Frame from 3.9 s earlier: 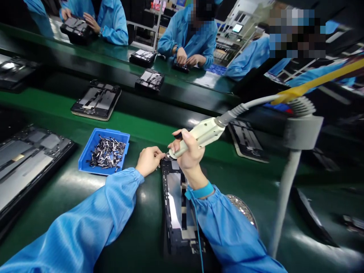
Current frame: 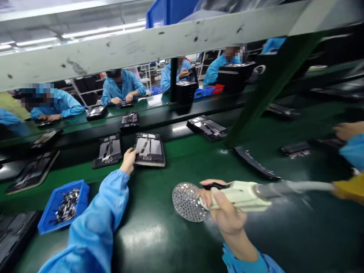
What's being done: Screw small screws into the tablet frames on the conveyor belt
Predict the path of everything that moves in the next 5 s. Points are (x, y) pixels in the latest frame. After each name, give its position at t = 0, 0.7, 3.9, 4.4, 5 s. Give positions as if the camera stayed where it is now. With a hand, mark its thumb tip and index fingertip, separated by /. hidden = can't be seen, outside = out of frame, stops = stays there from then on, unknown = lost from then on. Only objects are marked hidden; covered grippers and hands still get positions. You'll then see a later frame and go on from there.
cream electric screwdriver: hidden (156, 247) (219, 209) (222, 203) (227, 194)
small metal bracket: hidden hidden (123, 181) (125, 180) (143, 199)

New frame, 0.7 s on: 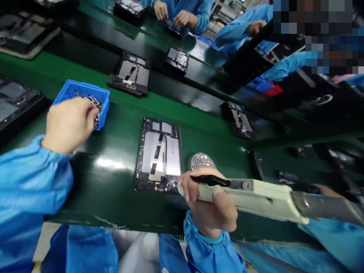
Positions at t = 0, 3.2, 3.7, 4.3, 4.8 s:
cream electric screwdriver: (250, 197) (253, 184) (272, 184) (303, 183) (303, 175)
small metal bracket: hidden (145, 115) (146, 115) (163, 141) (181, 170)
left hand: (101, 114)/(96, 116) (143, 112)/(142, 114) (143, 113)/(142, 116) (146, 110)/(146, 111) (183, 176)/(179, 172)
right hand: (216, 190)/(195, 176) (262, 176)/(246, 172) unknown

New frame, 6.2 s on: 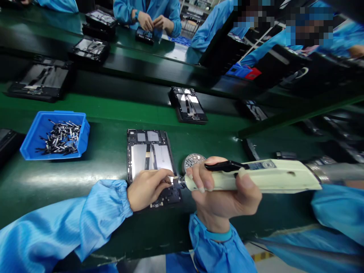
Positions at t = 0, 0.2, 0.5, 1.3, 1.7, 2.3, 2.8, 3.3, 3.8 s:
cream electric screwdriver: (256, 177) (256, 178) (244, 164) (137, 100) (134, 101) (241, 142) (276, 174) (260, 161) (246, 160)
black tablet frame: (151, 163) (151, 163) (151, 163) (151, 163) (151, 163) (143, 163) (115, 105) (81, 83) (81, 83)
black tablet frame: (188, 105) (188, 105) (188, 105) (188, 105) (188, 105) (188, 105) (188, 105) (168, 97) (166, 100)
left hand: (166, 182)/(172, 177) (167, 185)/(174, 177) (139, 143)/(142, 141) (128, 132)/(130, 134) (128, 133)/(129, 134) (147, 186)/(159, 177) (125, 124)/(131, 113) (155, 98)/(148, 98) (145, 95)/(138, 87)
right hand: (244, 172)/(210, 164) (242, 173)/(208, 166) (225, 155)/(197, 154) (119, 96)/(120, 106) (115, 99)/(119, 110) (225, 129)/(200, 129) (263, 162)/(237, 155) (245, 148)/(228, 155) (232, 147)/(221, 151)

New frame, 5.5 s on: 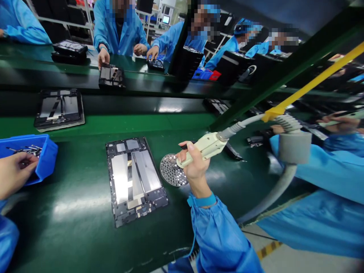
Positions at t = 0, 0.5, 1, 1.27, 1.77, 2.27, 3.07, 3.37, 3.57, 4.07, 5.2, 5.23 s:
cream electric screwdriver: (204, 148) (201, 149) (224, 156) (174, 204) (163, 211) (190, 208) (210, 148) (206, 148) (207, 145) (211, 148) (112, 119) (111, 119)
small metal bracket: hidden hidden hidden (81, 162) hidden hidden hidden (124, 143) (119, 135) (114, 142) hidden hidden
right hand: (187, 142)/(184, 150) (185, 143)/(184, 151) (202, 150)/(189, 152) (155, 208)/(142, 199) (141, 217)/(135, 213) (176, 231)/(148, 211) (196, 141)/(186, 144) (194, 141)/(185, 145) (190, 142)/(182, 148) (198, 141)/(182, 140) (96, 117)/(101, 126) (95, 117)/(101, 127)

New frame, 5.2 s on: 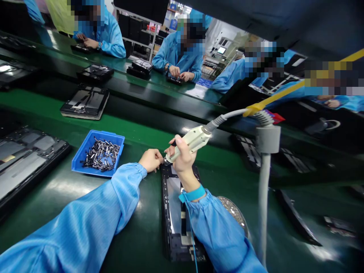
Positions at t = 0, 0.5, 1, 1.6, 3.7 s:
cream electric screwdriver: (189, 143) (250, 155) (286, 191) (324, 229) (361, 260)
black tablet frame: (181, 212) (181, 212) (179, 190) (168, 120) (164, 123)
black tablet frame: (248, 150) (248, 150) (248, 150) (248, 150) (239, 147)
left hand: (164, 162)/(161, 161) (162, 160)/(161, 157) (191, 225)/(195, 213) (162, 137)/(163, 132) (189, 135)/(184, 127)
right hand: (176, 136)/(172, 144) (227, 141)/(204, 142) unknown

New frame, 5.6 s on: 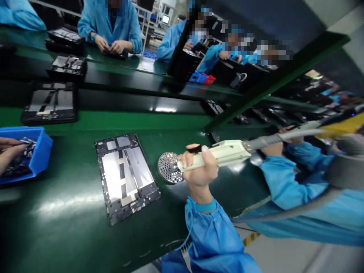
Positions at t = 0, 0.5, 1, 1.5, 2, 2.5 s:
cream electric screwdriver: (216, 155) (202, 149) (193, 144) (204, 159) (200, 160) (183, 138)
small metal bracket: hidden hidden (83, 141) (99, 141) (100, 144) (99, 146)
right hand: (204, 146)/(189, 151) (187, 143)/(180, 148) (178, 139)/(176, 149) (199, 148)/(189, 150) (195, 149)/(187, 152) (167, 132)/(158, 138)

